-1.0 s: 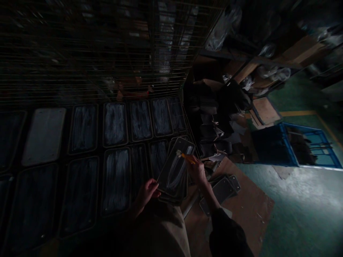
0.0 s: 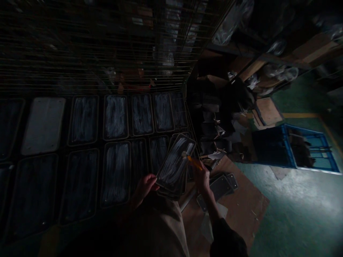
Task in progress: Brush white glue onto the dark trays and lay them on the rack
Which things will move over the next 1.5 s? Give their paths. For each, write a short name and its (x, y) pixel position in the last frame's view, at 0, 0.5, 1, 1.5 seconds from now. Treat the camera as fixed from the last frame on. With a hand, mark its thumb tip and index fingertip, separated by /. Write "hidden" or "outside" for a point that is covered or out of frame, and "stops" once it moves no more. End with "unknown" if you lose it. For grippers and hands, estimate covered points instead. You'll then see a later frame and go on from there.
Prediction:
yellow-handled glue brush: (190, 158) (180, 171) (178, 187) (171, 184)
right hand: (193, 165)/(191, 160) (186, 181)/(179, 175) (183, 195)/(178, 191) (176, 193)/(174, 187)

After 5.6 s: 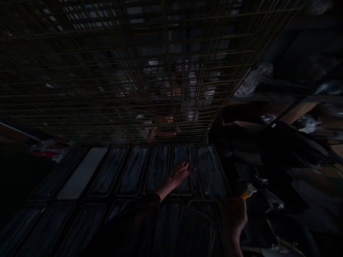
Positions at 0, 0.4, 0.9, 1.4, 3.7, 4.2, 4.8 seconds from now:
yellow-handled glue brush: (245, 195) (246, 197) (246, 199) (243, 199) (234, 191) outside (207, 245)
dark rectangular tray: (211, 172) (211, 172) (211, 172) (211, 172) (200, 169) (197, 166) (197, 166)
dark rectangular tray: (195, 232) (195, 232) (195, 232) (195, 232) (195, 232) (195, 232) outside
right hand: (226, 198)/(231, 201) (227, 202)/(231, 205) (226, 203)/(231, 208) (224, 203)/(229, 206) (218, 196)/(218, 192) outside outside/(204, 252)

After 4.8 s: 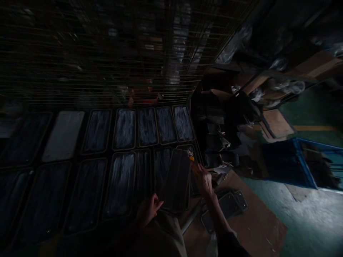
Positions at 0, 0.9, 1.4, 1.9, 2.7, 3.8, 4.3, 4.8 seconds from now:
yellow-handled glue brush: (192, 159) (174, 211) (180, 168) (173, 181) (188, 158) (181, 205) (177, 211) (186, 194)
right hand: (195, 169)/(191, 163) (180, 219)/(174, 213) (183, 172)/(179, 168) (178, 189)/(171, 185) (191, 165)/(186, 160) (187, 220)/(180, 215) (184, 220)/(179, 213) (191, 204)/(188, 199)

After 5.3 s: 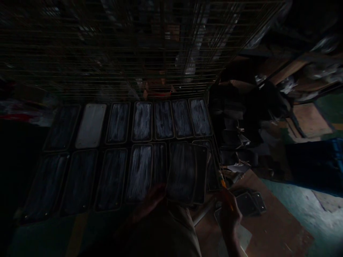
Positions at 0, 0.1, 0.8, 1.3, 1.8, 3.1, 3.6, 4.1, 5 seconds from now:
yellow-handled glue brush: (223, 183) (220, 182) (219, 180) (217, 184) (236, 195) outside outside outside outside
dark rectangular tray: (182, 172) (170, 167) (166, 167) (166, 167) (166, 167) hidden hidden hidden hidden
stack of dark trays: (201, 175) (201, 175) (196, 172) (200, 173) (220, 183) (257, 235) (243, 226) (241, 224) (245, 224)
left hand: (167, 191)/(169, 186) (159, 189)/(160, 183) (155, 195)/(149, 191) (189, 174)/(188, 164) (199, 176)/(193, 169) (238, 220)/(238, 214) (217, 219)/(217, 218) (215, 227)/(212, 225) (221, 217)/(213, 214)
right hand: (223, 199)/(223, 190) (219, 196)/(218, 187) (208, 185)/(208, 185) (205, 186)/(205, 186) (218, 195)/(219, 195) outside outside outside outside

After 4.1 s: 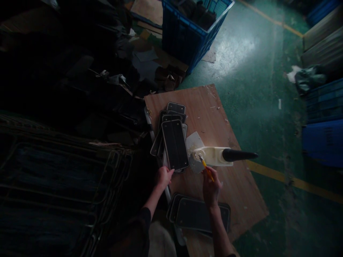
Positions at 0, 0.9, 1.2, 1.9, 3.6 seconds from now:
yellow-handled glue brush: (206, 168) (208, 171) (206, 170) (194, 145) (168, 185)
stack of dark trays: (175, 144) (174, 143) (174, 144) (175, 146) (150, 171)
left hand: (174, 169)/(171, 173) (163, 162)/(161, 167) (165, 164)/(163, 168) (165, 157)/(161, 155) unknown
right hand: (205, 172)/(205, 167) (212, 177)/(214, 177) (209, 174)/(212, 174) (187, 152)/(184, 148) (153, 201)/(152, 200)

